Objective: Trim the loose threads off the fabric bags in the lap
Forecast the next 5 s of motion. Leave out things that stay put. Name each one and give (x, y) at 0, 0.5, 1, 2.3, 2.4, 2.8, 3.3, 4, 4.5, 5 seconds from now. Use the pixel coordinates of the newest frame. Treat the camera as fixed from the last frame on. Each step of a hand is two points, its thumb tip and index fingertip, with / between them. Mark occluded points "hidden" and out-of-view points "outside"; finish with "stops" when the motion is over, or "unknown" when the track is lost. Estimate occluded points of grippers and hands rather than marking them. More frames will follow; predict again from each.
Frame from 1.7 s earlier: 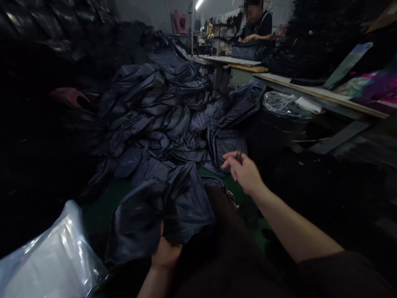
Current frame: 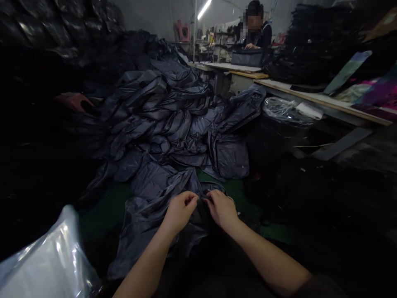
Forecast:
dark blue-gray fabric bag: (163, 219) (174, 218) (177, 218) (169, 212) (169, 211) (171, 211) (177, 218) (172, 219) (170, 219) (165, 224)
small dark thread snips: (220, 199) (223, 195) (221, 204) hidden hidden hidden hidden hidden (222, 229) (217, 219)
left hand: (197, 198)/(198, 201) (148, 164)/(146, 162) (173, 183)/(177, 175) (203, 202)/(204, 202) (198, 194)/(199, 194) (204, 189)/(199, 193) (197, 188)/(193, 196) (142, 178)/(137, 178) (132, 241)/(128, 244) (111, 257)/(117, 256)
right hand: (207, 199)/(206, 198) (216, 194)/(216, 195) (213, 203)/(213, 203) (210, 204)/(209, 203) (212, 201)/(211, 200) (210, 234)/(215, 234) (204, 239)/(202, 240) (217, 222)/(220, 232) (212, 231)/(217, 235) (208, 223)/(215, 224)

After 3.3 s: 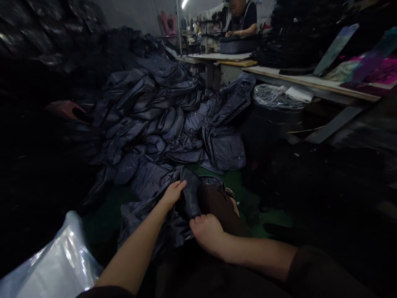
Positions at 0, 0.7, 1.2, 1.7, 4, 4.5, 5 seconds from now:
dark blue-gray fabric bag: (169, 212) (163, 213) (163, 213) (158, 218) (169, 185) (165, 208) (150, 203)
small dark thread snips: hidden hidden (212, 218) (207, 209) (211, 186) (215, 211) (217, 210)
left hand: (187, 181)/(184, 190) (133, 177)/(128, 178) (129, 237)/(126, 240) (110, 252)/(115, 251) (177, 212)/(176, 211) (181, 240)/(182, 233) (149, 237)/(149, 226)
right hand: (197, 229)/(195, 229) (207, 212)/(211, 221) (202, 220)/(208, 223) (198, 213)/(206, 214) (203, 189)/(208, 191) (207, 214)/(210, 212) (208, 211)/(210, 209)

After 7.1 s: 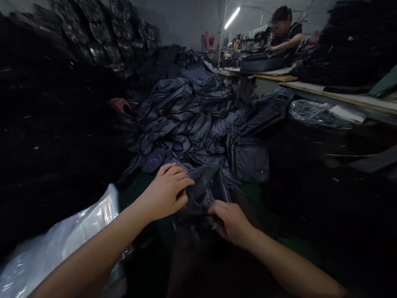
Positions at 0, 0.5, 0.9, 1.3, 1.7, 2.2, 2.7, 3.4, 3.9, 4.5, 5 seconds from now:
dark blue-gray fabric bag: (200, 195) (206, 202) (213, 207) (215, 200) (209, 195) (205, 196) (201, 197) (203, 198) stops
small dark thread snips: (215, 219) (231, 209) (247, 202) (247, 203) (239, 217) (232, 208) (236, 196) (236, 192) (233, 210) (237, 203) (225, 215)
left hand: (187, 194)/(200, 189) (178, 214)/(183, 212) (196, 231)/(193, 215) (207, 214)/(210, 211) (208, 215)/(214, 214) (205, 221)/(211, 227) (203, 220)/(208, 225) (206, 220)/(211, 225) stops
right hand: (214, 223)/(209, 219) (222, 215)/(221, 209) (233, 213)/(238, 213) (233, 204)/(236, 207) (232, 218)/(225, 211) (219, 219)/(216, 212) (223, 198)/(224, 204) (223, 193)/(225, 197) (223, 215)/(223, 212) (226, 206)/(227, 203) (217, 218)/(215, 216)

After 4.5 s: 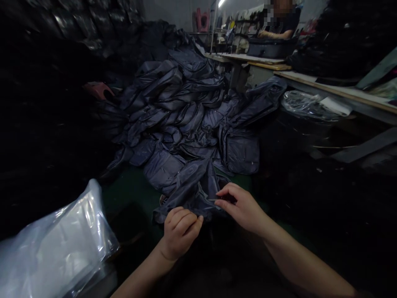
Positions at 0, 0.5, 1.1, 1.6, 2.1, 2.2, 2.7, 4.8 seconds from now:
small dark thread snips: (228, 199) (215, 213) (231, 188) (225, 209) (231, 199) (230, 198) (222, 210) (219, 201)
left hand: (198, 218)/(202, 223) (198, 218)/(200, 225) (197, 217)/(198, 224) (197, 218)/(199, 224) (198, 219)/(200, 225) (198, 219)/(200, 226) (198, 221)/(200, 226) (200, 202)/(199, 202)
right hand: (216, 203)/(217, 199) (206, 217)/(204, 215) (220, 190)/(221, 193) (215, 216)/(213, 210) (219, 201)/(219, 199) (220, 200)/(219, 197) (213, 219)/(211, 213) (213, 204)/(212, 198)

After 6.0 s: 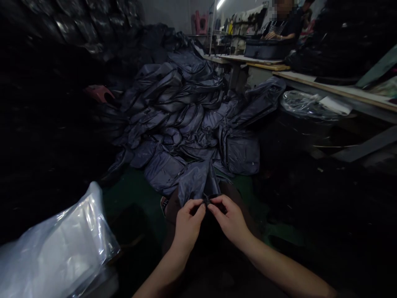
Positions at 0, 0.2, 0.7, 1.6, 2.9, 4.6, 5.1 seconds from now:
dark blue-gray fabric bag: (200, 192) (200, 192) (202, 198) (202, 199) (201, 201) hidden (190, 175)
small dark thread snips: (219, 206) (220, 206) (221, 205) (215, 199) hidden hidden (235, 185)
left hand: (206, 205)/(205, 203) (207, 206)/(207, 205) (199, 205)/(199, 202) (203, 205)/(201, 197) (197, 202)/(196, 199) unknown
right hand: (211, 206)/(210, 204) (212, 205)/(212, 205) (214, 209)/(211, 207) (209, 204)/(205, 196) (206, 206)/(206, 206) unknown

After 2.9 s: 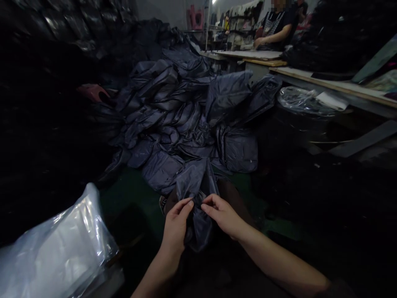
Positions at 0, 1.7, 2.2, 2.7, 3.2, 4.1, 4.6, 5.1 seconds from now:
dark blue-gray fabric bag: (197, 200) hidden (186, 174) (177, 154) (170, 95) (179, 188) (174, 196) (176, 197)
small dark thread snips: hidden hidden (232, 183) (251, 189) hidden hidden hidden hidden

